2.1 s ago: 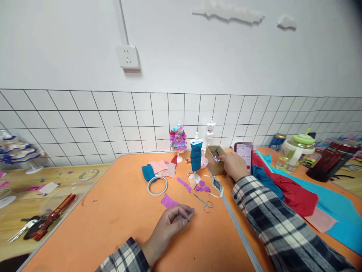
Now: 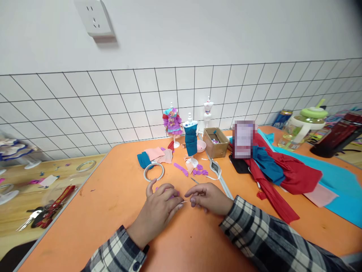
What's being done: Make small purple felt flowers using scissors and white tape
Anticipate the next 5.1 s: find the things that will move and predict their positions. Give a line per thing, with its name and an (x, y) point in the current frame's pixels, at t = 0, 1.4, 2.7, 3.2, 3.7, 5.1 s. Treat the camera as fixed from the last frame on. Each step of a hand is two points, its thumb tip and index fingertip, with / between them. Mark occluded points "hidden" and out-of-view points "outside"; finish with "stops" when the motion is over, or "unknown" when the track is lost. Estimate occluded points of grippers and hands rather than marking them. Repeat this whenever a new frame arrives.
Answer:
wide purple felt strip: (161, 190) (161, 190) (161, 190) (173, 195) (177, 195) (180, 188)
left hand: (180, 203)/(186, 204) (183, 207)/(186, 190) (186, 212)/(192, 205) (169, 205)/(174, 203) (173, 205)/(181, 205) (183, 200)/(185, 203)
right hand: (190, 199)/(185, 199) (204, 186)/(198, 186) (225, 180)/(223, 183) (231, 168)/(228, 164) (186, 197)/(184, 199) (188, 198)/(188, 199)

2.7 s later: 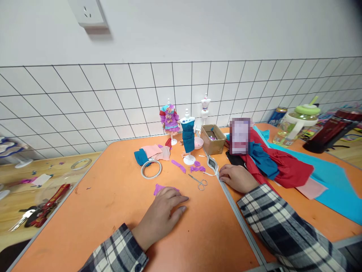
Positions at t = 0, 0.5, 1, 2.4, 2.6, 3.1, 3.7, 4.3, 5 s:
wide purple felt strip: (160, 190) (171, 191) (174, 190) (178, 184) (177, 184) (178, 185) (181, 186) stops
left hand: (184, 208)/(190, 201) (167, 202)/(172, 199) (170, 202)/(178, 202) (180, 197)/(183, 199) (183, 198)/(184, 198) (182, 196)/(184, 199) (183, 196)/(184, 199) (183, 195)/(186, 198) (184, 195)/(186, 197)
right hand: (222, 177)/(220, 179) (228, 164)/(225, 161) (184, 194)/(181, 195) (186, 195)/(186, 196) stops

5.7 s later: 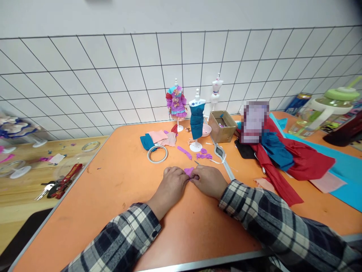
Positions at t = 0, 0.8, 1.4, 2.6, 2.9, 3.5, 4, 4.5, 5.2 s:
wide purple felt strip: (189, 173) (190, 174) (190, 176) (188, 180) (190, 180) (189, 185) (184, 176) (184, 172) (187, 174)
small strip of adhesive tape: hidden hidden hidden hidden hidden hidden hidden (200, 178) (186, 180)
right hand: (193, 179)/(193, 180) (193, 178)/(192, 178) (193, 178)/(194, 180) (193, 179)/(193, 181) (193, 180)/(193, 181) (198, 180)/(196, 175) (231, 167)/(229, 167) (203, 175)/(204, 177) (186, 180)/(190, 184)

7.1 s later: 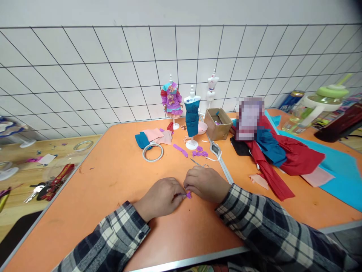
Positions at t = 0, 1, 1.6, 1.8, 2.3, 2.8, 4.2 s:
wide purple felt strip: (189, 195) (182, 172) (193, 203) (189, 198) (183, 176) (184, 182) (186, 180)
left hand: (184, 195)/(188, 200) (180, 175)/(183, 177) (190, 204)/(191, 210) (184, 198)/(183, 205) (181, 179)/(183, 183) (185, 185)/(186, 190) (180, 180)/(182, 178)
right hand: (186, 187)/(188, 189) (183, 177)/(184, 179) (188, 197)/(190, 197) (187, 193)/(188, 196) (193, 185)/(189, 164) (186, 182)/(186, 182) (187, 185)/(184, 176)

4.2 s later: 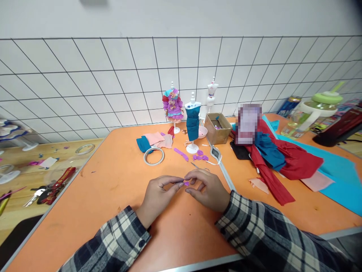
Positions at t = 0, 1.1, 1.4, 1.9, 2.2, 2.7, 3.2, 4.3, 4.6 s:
wide purple felt strip: (187, 184) (184, 182) (184, 185) (184, 174) (180, 174) (185, 191) (186, 189) (181, 179) (185, 182)
small metal scissors: (196, 167) (196, 167) (196, 167) (196, 167) (196, 167) (196, 167) (196, 167) (192, 174) (189, 181)
left hand: (181, 183)/(183, 182) (182, 184)/(186, 182) (185, 188)/(188, 184) (178, 181)/(178, 169) (181, 178)/(185, 177) (185, 191)/(189, 191) (188, 192)/(188, 190) (183, 184)/(182, 182) (184, 186)/(186, 184)
right hand: (188, 188)/(185, 180) (189, 185)/(186, 181) (190, 186)/(190, 185) (191, 178)/(192, 179) (186, 181)/(187, 180) (187, 187)/(179, 182) stops

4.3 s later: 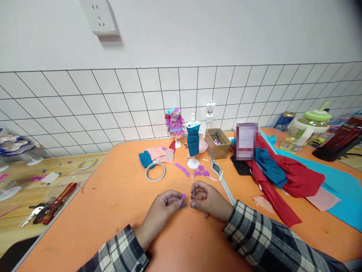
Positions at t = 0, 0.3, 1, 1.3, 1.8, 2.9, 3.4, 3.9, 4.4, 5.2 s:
wide purple felt strip: (183, 197) (187, 200) (187, 203) (182, 196) (182, 197) (183, 202) (184, 204) (186, 200) (180, 198) (187, 205)
small metal scissors: (194, 193) (192, 201) (193, 202) (193, 200) (189, 214) (190, 215) (190, 217) (191, 214) (200, 196) (201, 203)
left hand: (185, 202)/(184, 200) (186, 204)/(188, 203) (188, 205)/(189, 203) (182, 199)/(183, 200) (181, 200)/(182, 200) (183, 204)/(183, 205) (184, 205)/(183, 206) (184, 204)/(185, 204) (179, 197)/(183, 196) (185, 205)/(187, 194)
right hand: (190, 206)/(192, 196) (188, 205)/(190, 197) (191, 202)/(192, 199) (188, 210)/(191, 202) (187, 228)/(189, 216) (188, 226)/(193, 223) (188, 226)/(192, 225) (188, 222)/(188, 214) (202, 203)/(200, 188) (192, 208)/(186, 194)

